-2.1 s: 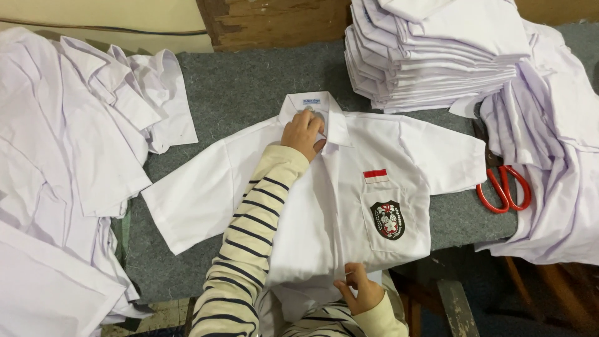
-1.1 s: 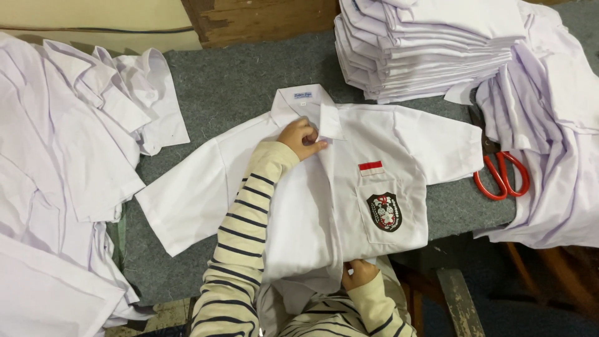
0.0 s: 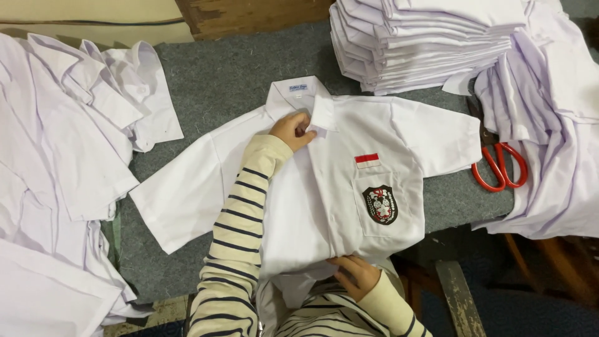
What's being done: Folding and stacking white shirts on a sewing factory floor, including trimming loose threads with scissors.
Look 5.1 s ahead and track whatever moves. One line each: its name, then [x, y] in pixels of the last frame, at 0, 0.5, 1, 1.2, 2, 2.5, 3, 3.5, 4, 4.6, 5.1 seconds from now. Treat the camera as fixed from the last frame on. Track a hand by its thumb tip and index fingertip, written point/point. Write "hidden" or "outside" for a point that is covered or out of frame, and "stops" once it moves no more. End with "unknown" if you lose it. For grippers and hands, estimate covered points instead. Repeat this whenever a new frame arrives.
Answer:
left hand: [314, 134]/[303, 131] [313, 137]/[307, 128] [310, 137]/[304, 129] [310, 135]/[304, 128] [312, 133]/[306, 128] [313, 132]/[306, 128] [308, 125]/[304, 122] [307, 126]/[303, 123] [300, 126]/[300, 117] [304, 126]/[300, 124] [299, 124]/[302, 113]
right hand: [339, 274]/[335, 260] [414, 241]/[421, 242] [416, 254]/[423, 264] [415, 260]/[420, 246] [343, 268]/[349, 258] [358, 264]/[359, 261] [385, 268]/[384, 265] [421, 258]/[417, 256] [420, 252]/[434, 250] [405, 266]/[413, 256] [443, 248]/[451, 240]

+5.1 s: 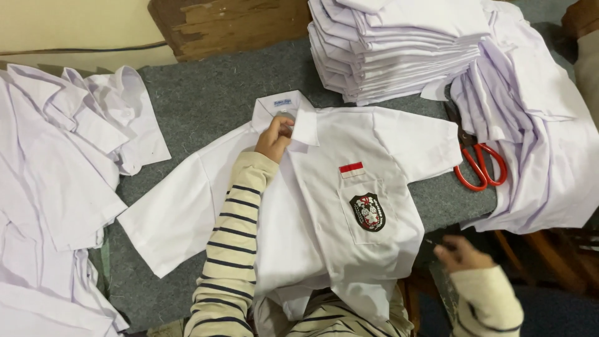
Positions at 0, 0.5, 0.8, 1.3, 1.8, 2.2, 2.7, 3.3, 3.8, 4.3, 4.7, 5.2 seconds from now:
left hand: [288, 137]/[291, 126] [297, 135]/[290, 138] [297, 135]/[290, 139] [295, 136]/[290, 135] [297, 136]/[292, 130] [297, 133]/[292, 125] [296, 133]/[291, 125] [306, 95]/[289, 99] [302, 93]/[297, 92] [301, 98]/[298, 97] [297, 98]/[295, 95] [292, 113]/[291, 98]
right hand: [437, 248]/[445, 240] [458, 158]/[461, 159] [470, 153]/[474, 161] [433, 161]/[444, 137] [401, 151]/[411, 128] [317, 101]/[315, 97] [315, 99]/[316, 96] [318, 101]/[316, 98] [316, 108]/[317, 105] [318, 104]/[322, 105] [305, 104]/[300, 98] [302, 119]/[296, 95]

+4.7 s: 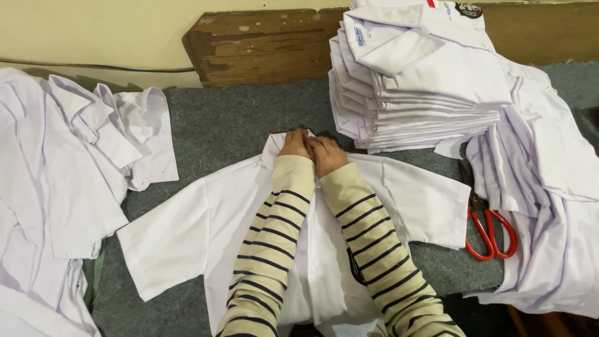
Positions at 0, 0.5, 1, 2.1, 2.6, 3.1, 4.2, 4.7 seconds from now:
left hand: [307, 139]/[306, 136] [302, 152]/[303, 138] [307, 172]/[284, 152] [299, 184]/[290, 182] [296, 178]/[289, 176] [297, 186]/[302, 176] [301, 184]/[298, 180] [302, 183]/[298, 179]
right hand: [315, 147]/[311, 139] [310, 159]/[308, 135] [313, 159]/[310, 134] [315, 194]/[315, 205] [308, 191]/[306, 179] [305, 181]/[309, 188] [305, 184]/[313, 190] [308, 184]/[313, 191]

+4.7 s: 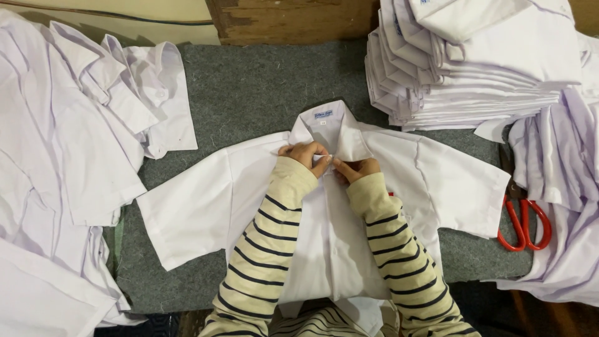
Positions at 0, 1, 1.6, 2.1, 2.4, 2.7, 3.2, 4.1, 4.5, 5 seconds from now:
left hand: [328, 160]/[324, 155] [330, 159]/[324, 157] [324, 145]/[324, 148] [307, 133]/[313, 137] [308, 132]/[314, 137] [309, 132]/[314, 137] [310, 132]/[315, 136] stops
right hand: [334, 161]/[338, 169] [333, 159]/[337, 164] [326, 161]/[339, 161] [327, 158]/[332, 154] [325, 157]/[329, 151] [327, 159]/[331, 151] [327, 158]/[332, 152] [329, 155]/[333, 149] stops

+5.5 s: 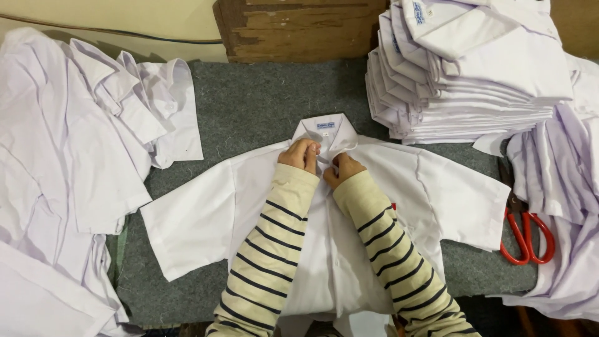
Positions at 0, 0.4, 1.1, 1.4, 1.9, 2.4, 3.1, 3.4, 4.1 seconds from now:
left hand: [315, 144]/[319, 149] [316, 145]/[320, 149] [316, 146]/[320, 150] [315, 147]/[319, 151] [315, 147]/[319, 151] [325, 159]/[327, 154] [327, 173]/[321, 168] [329, 171]/[321, 166] [332, 174]/[323, 172]

